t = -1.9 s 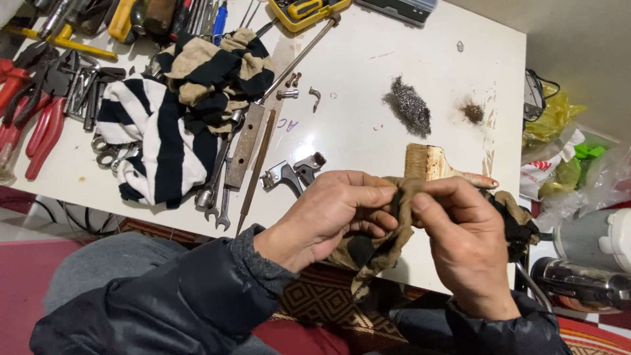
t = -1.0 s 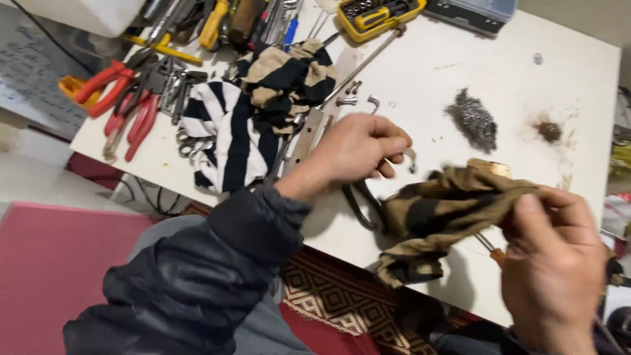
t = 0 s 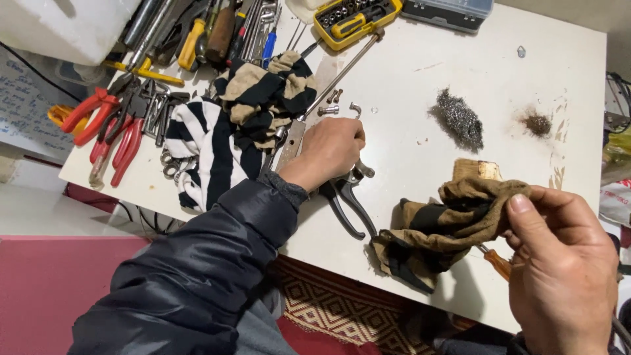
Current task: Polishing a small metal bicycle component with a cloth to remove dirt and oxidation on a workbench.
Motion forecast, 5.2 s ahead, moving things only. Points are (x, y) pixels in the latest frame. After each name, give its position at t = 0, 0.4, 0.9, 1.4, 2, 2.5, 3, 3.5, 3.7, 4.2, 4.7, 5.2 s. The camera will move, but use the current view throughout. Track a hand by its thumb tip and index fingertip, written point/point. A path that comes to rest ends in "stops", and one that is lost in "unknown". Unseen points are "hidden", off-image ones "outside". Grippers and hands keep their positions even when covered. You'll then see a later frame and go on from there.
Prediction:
dirty tan and black polishing cloth: (449, 227) (443, 225) (443, 223) (454, 217) (435, 258) (449, 262) (446, 265) (433, 267) (441, 268) (438, 252) (449, 252) (431, 266)
small curved metal clamp: (356, 109) (356, 109) (376, 103) hidden hidden hidden hidden (457, 216) (460, 216) (467, 215) (475, 215) hidden
left hand: (356, 139)/(361, 146) (346, 107)/(349, 101) (378, 108)/(375, 112) (465, 215)/(456, 231) (461, 203)/(459, 218) (467, 216)/(462, 229) (466, 228)/(456, 240) (451, 205)/(454, 218) (461, 226)/(445, 239) (461, 220)/(468, 218) (459, 227)/(468, 211) (445, 206)/(455, 200)
right hand: (519, 199)/(526, 193) (507, 204)/(514, 195) (522, 204)/(523, 197) (474, 222)/(476, 212) (485, 226)/(480, 206) (490, 213)/(493, 202) (477, 219)/(483, 209) (471, 222)/(474, 212) (476, 230)/(473, 215) (492, 218)/(501, 200) (511, 215)/(526, 191) (474, 225)/(463, 215)

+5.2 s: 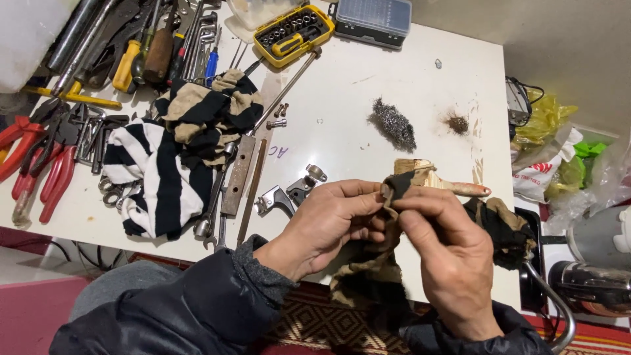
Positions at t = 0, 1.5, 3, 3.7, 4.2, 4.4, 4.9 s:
dirty tan and black polishing cloth: (377, 256) (379, 259) (375, 265) (373, 251) (371, 251) (380, 244) (374, 260)
left hand: (383, 201)/(392, 195) (401, 217)/(402, 205) (395, 227)/(400, 214) (391, 207)/(396, 194) (388, 203)/(392, 186) (379, 194)/(387, 186) (387, 213)/(394, 202)
right hand: (406, 215)/(397, 208) (410, 209)/(408, 199) (406, 217)/(404, 213) (416, 211)/(414, 208) (405, 206)/(405, 203) (426, 200)/(427, 191) (404, 210)/(402, 210)

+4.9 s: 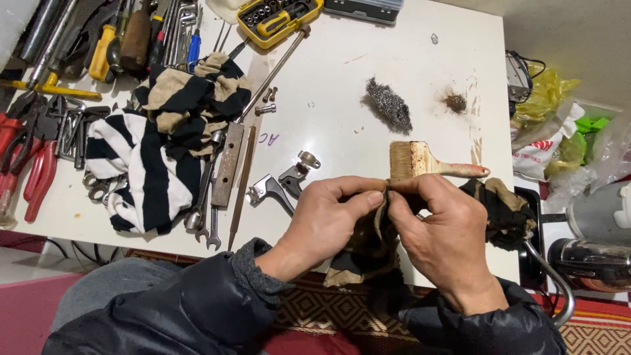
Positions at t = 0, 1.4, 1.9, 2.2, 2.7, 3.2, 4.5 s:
dirty tan and black polishing cloth: (367, 245) (366, 235) (367, 240) (363, 241) (379, 239) (376, 242) (364, 249)
left hand: (379, 196)/(387, 185) (378, 186)/(388, 181) (390, 192)/(393, 188) (370, 179)/(377, 180) (383, 186)/(386, 185) (373, 180)/(373, 190) (369, 178)/(365, 189)
right hand: (397, 192)/(394, 192) (391, 194)/(388, 185) (395, 190)/(392, 181) (377, 195)/(379, 187) (391, 199)/(393, 187) (380, 201)/(384, 193) (379, 204)/(382, 208)

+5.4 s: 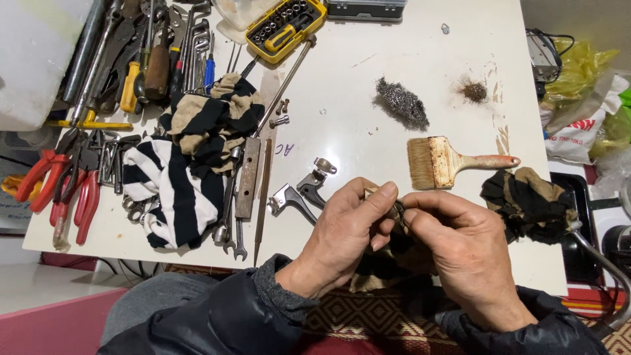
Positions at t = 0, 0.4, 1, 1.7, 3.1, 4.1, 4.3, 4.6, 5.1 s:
dirty tan and black polishing cloth: (392, 256) (389, 256) (392, 257) (405, 242) (387, 247) (394, 253) (398, 251) (392, 242) (385, 243)
small curved metal clamp: (398, 212) (390, 212) (393, 213) (392, 181) hidden hidden (412, 207) (394, 185) hidden
left hand: (393, 187)/(385, 204) (380, 177)/(379, 196) (385, 181)/(384, 203) (390, 189)/(397, 173) (392, 192)/(405, 184) (407, 222)/(409, 202) (414, 230)/(419, 186) (400, 206)/(398, 166) (392, 191)/(387, 185)
right hand: (410, 213)/(401, 201) (399, 215)/(394, 206) (404, 214)/(393, 203) (441, 185)/(441, 180) (412, 199)/(408, 177) (401, 203)/(406, 188) (427, 182)/(428, 178) (433, 186)/(438, 174) (419, 187)/(414, 174)

